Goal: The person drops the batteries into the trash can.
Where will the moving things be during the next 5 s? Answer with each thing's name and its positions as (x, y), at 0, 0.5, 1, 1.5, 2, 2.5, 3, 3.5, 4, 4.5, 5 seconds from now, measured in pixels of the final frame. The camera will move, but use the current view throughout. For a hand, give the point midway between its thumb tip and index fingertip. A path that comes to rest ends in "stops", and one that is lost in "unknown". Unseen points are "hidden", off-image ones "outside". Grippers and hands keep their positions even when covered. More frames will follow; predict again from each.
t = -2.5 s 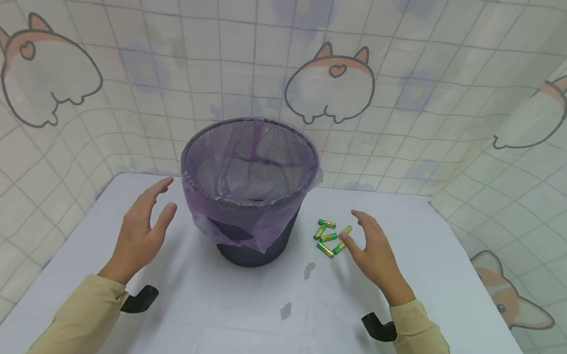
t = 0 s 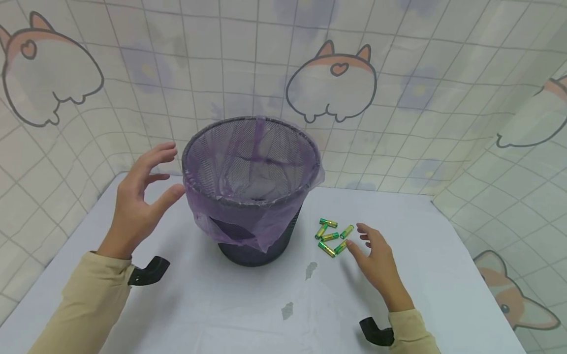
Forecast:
left hand: (183, 169) (186, 169) (186, 170) (190, 169) (191, 169) (196, 170) stops
right hand: (349, 231) (348, 235) (345, 239) (345, 240) (342, 241) (341, 242) (339, 242) (339, 243) (338, 243) (339, 241) (340, 238)

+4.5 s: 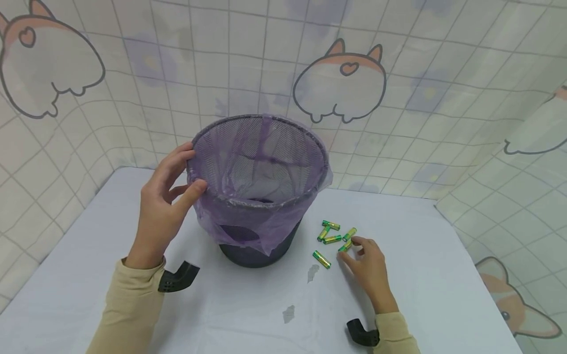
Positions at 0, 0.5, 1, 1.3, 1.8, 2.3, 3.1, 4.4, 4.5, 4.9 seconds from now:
green and gold battery: (346, 247) (346, 242) (345, 238) (345, 233) (345, 227) (345, 221) (346, 216) (347, 206) (347, 205) (345, 200)
right hand: (342, 243) (343, 241) (341, 236) (342, 232) (342, 226) (343, 222) (344, 216) (346, 206) (345, 205) (343, 201)

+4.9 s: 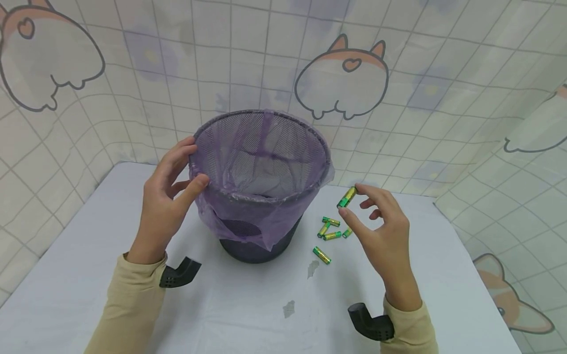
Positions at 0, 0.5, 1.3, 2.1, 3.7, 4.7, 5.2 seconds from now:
green and gold battery: (347, 197) (343, 192) (338, 184) (330, 177) (309, 162) hidden hidden
right hand: (345, 198) (342, 193) (337, 185) (329, 179) (310, 165) (311, 169) (318, 172)

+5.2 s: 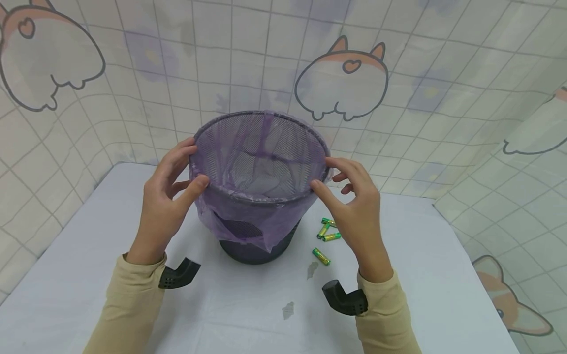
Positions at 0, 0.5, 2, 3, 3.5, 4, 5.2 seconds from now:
right hand: (318, 173) (324, 176) (346, 196) (357, 205) (364, 205) (367, 205) (358, 210)

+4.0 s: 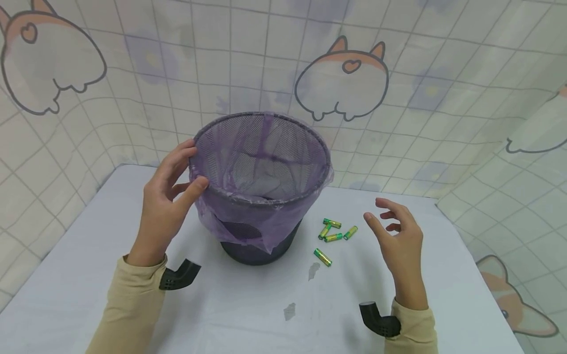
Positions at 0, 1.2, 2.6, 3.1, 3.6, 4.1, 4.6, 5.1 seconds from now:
right hand: (368, 205) (359, 210) (351, 216) (350, 220) (349, 222) (348, 225) (346, 227) (344, 229)

